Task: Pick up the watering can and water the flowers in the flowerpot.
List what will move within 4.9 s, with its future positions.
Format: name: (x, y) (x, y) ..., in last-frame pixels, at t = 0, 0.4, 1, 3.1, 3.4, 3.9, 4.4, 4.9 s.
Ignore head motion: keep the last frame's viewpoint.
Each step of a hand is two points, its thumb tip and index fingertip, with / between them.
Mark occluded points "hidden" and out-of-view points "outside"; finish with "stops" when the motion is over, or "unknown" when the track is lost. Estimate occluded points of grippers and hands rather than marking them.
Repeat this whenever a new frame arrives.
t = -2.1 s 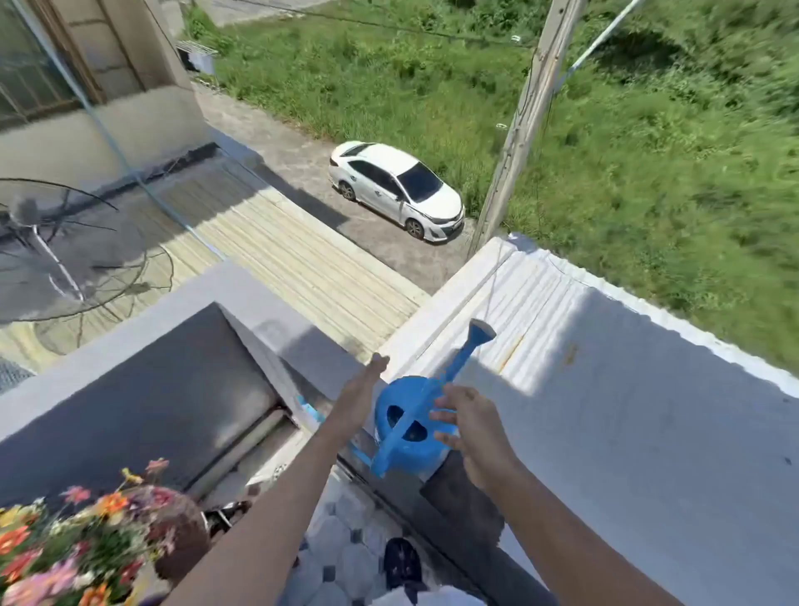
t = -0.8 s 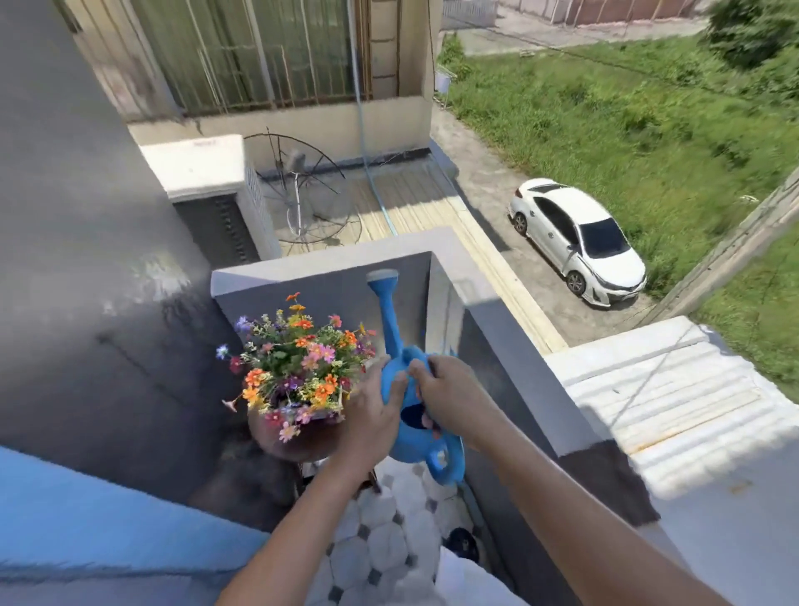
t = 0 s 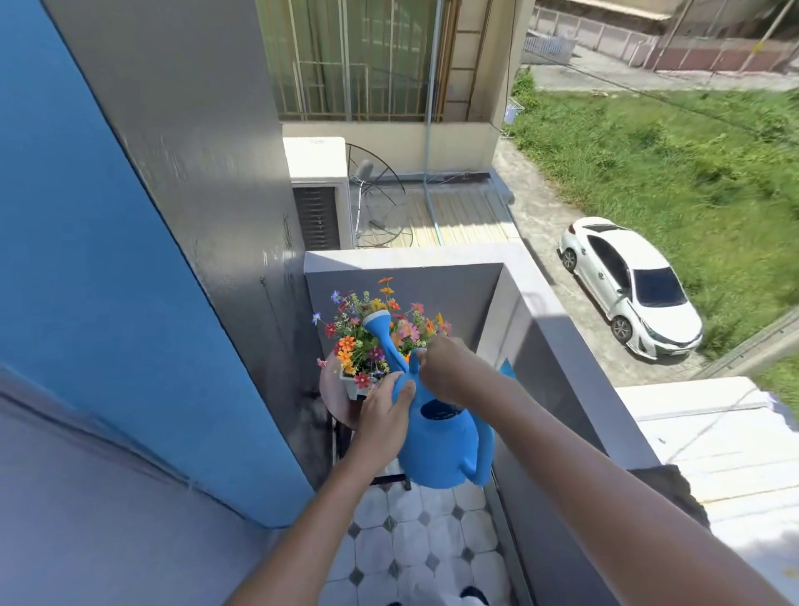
blue watering can: (438, 435) (448, 436) (487, 446) (489, 453) (459, 437) (484, 426) (522, 391) (610, 368)
left hand: (415, 376)/(414, 374) (411, 379)/(422, 398) (445, 386)/(450, 411) (443, 394)/(451, 410) (420, 372)/(427, 401) (448, 365)/(449, 391) (510, 343)/(511, 352) (606, 338)/(611, 342)

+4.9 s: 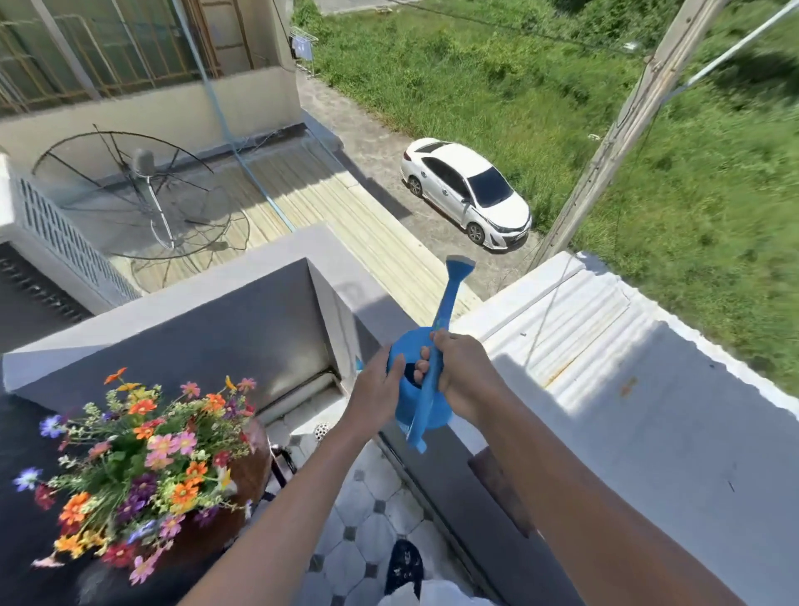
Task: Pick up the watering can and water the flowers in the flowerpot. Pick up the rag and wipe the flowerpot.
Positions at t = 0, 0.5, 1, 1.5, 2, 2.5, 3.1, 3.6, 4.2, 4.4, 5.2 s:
blue watering can: (422, 379) (454, 366) stops
white flowerpot with colorful flowers: (152, 472) (152, 472) (152, 472) (152, 472) (152, 472) (152, 472) (152, 472) (166, 467) (163, 475) (159, 466) (129, 428)
brown rag: (499, 489) (499, 489) (499, 489) (532, 468) (531, 474) (419, 488) (250, 595) (300, 476) (288, 454) (282, 443) (181, 363)
left hand: (403, 353)/(413, 350) (439, 330)/(444, 328) (429, 334)/(428, 330) (532, 421)/(525, 417) (525, 476)/(500, 459) (408, 482)/(422, 458) (218, 589)/(226, 562) (241, 479)/(256, 479) (201, 493)/(216, 480) (187, 489)/(204, 483) (166, 467)/(169, 468)
right hand: (436, 332)/(426, 336) (474, 323)/(465, 324) (462, 338)/(449, 345) (548, 444)/(537, 439) (537, 495)/(528, 487) (445, 447)/(402, 457) (251, 561)/(242, 566) (297, 470)/(299, 465) (280, 451)/(280, 450) (278, 444)/(275, 444) (182, 369)/(204, 393)

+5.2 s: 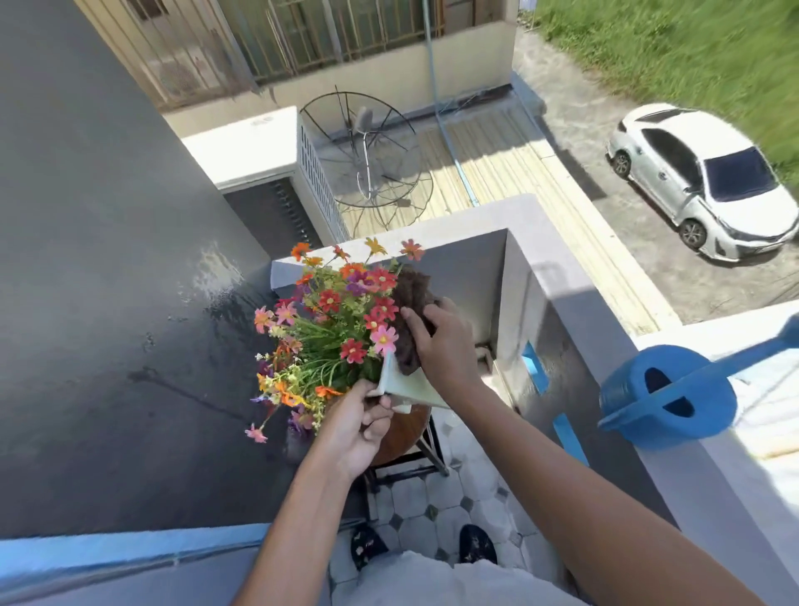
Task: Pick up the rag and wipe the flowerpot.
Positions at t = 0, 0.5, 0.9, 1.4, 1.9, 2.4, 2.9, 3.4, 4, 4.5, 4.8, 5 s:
white flowerpot with colorful flowers: (343, 344) (332, 323) (336, 317) (326, 306) (329, 304) (323, 313) (334, 307) (329, 305) (347, 292) (356, 276) (332, 277) (317, 278)
brown rag: (412, 306) (413, 300) (419, 282) (406, 320) (403, 322) (401, 321) (421, 269) (413, 323) (437, 275) (436, 278) (419, 289) (405, 296)
left hand: (376, 388)/(379, 390) (373, 379)/(380, 380) (370, 374)/(373, 377) (363, 360)/(372, 366) (363, 359)/(375, 362) (365, 367)/(375, 369) (367, 366)/(377, 372) (363, 365)/(371, 372) (319, 340)/(315, 354) (351, 340)/(373, 369) unknown
right hand: (408, 311)/(420, 338) (399, 317)/(410, 334) (412, 298)/(412, 309) (399, 317)/(397, 330) (398, 322)/(392, 325) (390, 320)/(385, 321) (413, 286)/(414, 302) (407, 324)/(404, 334) (422, 291)/(434, 298) (416, 291)/(440, 309) (393, 312)/(425, 334) (386, 304)/(410, 331)

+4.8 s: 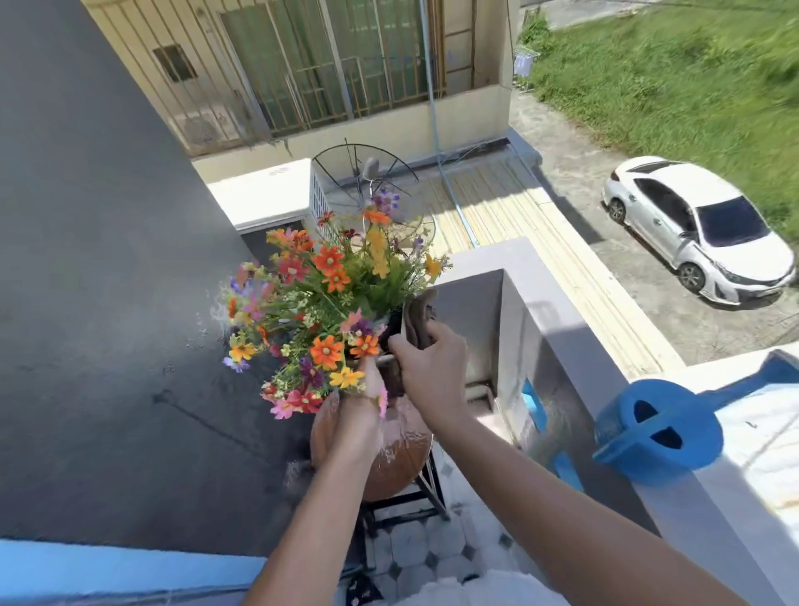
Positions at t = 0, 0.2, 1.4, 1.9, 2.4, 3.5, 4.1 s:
white flowerpot with colorful flowers: (338, 312) (325, 312) (310, 308) (312, 309) (315, 314) (326, 308) (333, 315)
brown rag: (418, 320) (406, 326) (401, 347) (398, 348) (430, 311) (425, 287) (439, 324)
right hand: (395, 341)/(424, 361) (389, 333)/(410, 358) (399, 348)/(402, 365) (396, 345)/(403, 363) (432, 314)/(439, 331) (432, 270)/(433, 287) (420, 312)/(436, 313)

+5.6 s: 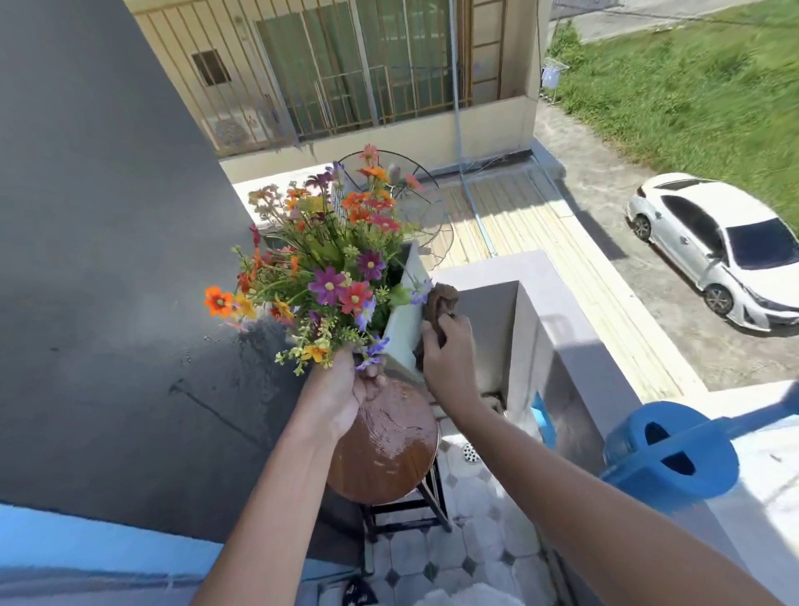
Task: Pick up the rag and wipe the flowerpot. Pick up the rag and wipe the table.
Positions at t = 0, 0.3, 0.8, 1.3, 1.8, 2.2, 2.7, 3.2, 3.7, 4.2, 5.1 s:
white flowerpot with colorful flowers: (337, 281) (317, 279) (300, 277) (300, 277) (292, 293) (295, 296) (297, 287) (297, 292) (300, 294) (302, 303) (314, 312)
brown rag: (437, 310) (398, 291) (366, 314) (358, 337) (332, 461) (354, 422) (350, 433) (342, 384) (314, 459) (386, 378) (406, 393)
left hand: (355, 345)/(374, 350) (348, 344)/(370, 350) (315, 344)/(334, 344) (311, 342)/(324, 340) (317, 342)/(324, 332) (316, 337)/(322, 330) (318, 326)/(327, 318) (317, 317)/(326, 313) (319, 323)/(327, 319) (322, 338)/(328, 334) (333, 351)/(342, 348)
right hand: (430, 327)/(432, 346) (394, 291)/(396, 314) (361, 323)/(357, 338) (358, 339)/(355, 351) (349, 472)/(337, 466) (370, 429)/(357, 423) (372, 443)/(356, 438) (359, 388)/(346, 384) (340, 474)/(323, 466) (401, 396)/(392, 390) (414, 408)/(411, 406)

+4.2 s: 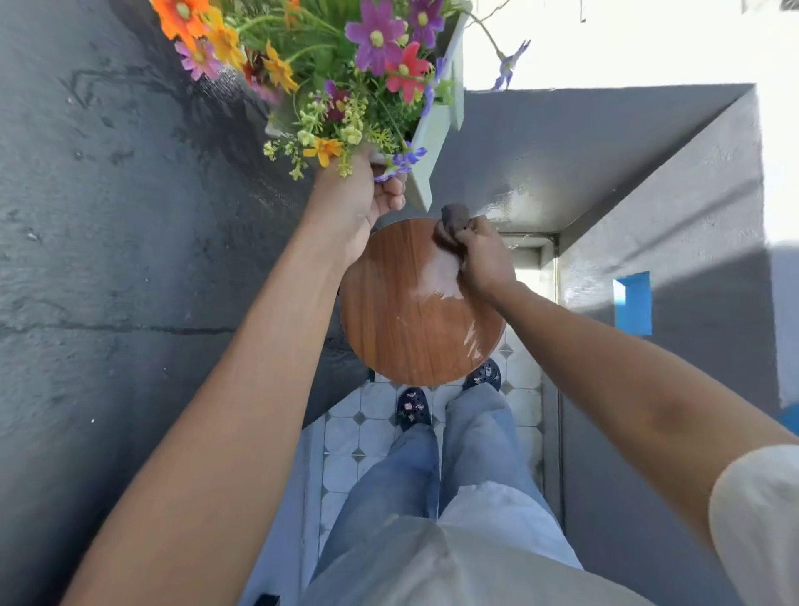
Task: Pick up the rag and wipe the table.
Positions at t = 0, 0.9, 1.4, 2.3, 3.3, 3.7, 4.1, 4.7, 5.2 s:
white flowerpot with colorful flowers: (337, 69) (365, 102) (383, 99) (363, 108) (355, 109) (359, 125) (368, 159) (399, 268) (431, 295)
brown rag: (452, 229) (480, 259) (451, 321) (476, 274) (355, 335) (367, 261) (460, 307) (504, 377) (628, 440)
left hand: (375, 166)/(390, 160) (394, 198)/(417, 198) (408, 196)/(433, 194) (387, 198)/(414, 194) (376, 171)/(395, 162) (379, 174)/(403, 180) (388, 258)/(413, 255) (441, 345)/(460, 347) (537, 382)/(550, 396)
right hand: (471, 262)/(458, 247) (489, 284)/(483, 278) (473, 352)/(457, 336) (474, 309)/(481, 277) (375, 348)/(356, 328) (385, 283)/(368, 257) (478, 338)/(467, 316) (514, 402)/(508, 378) (642, 456)/(644, 424)

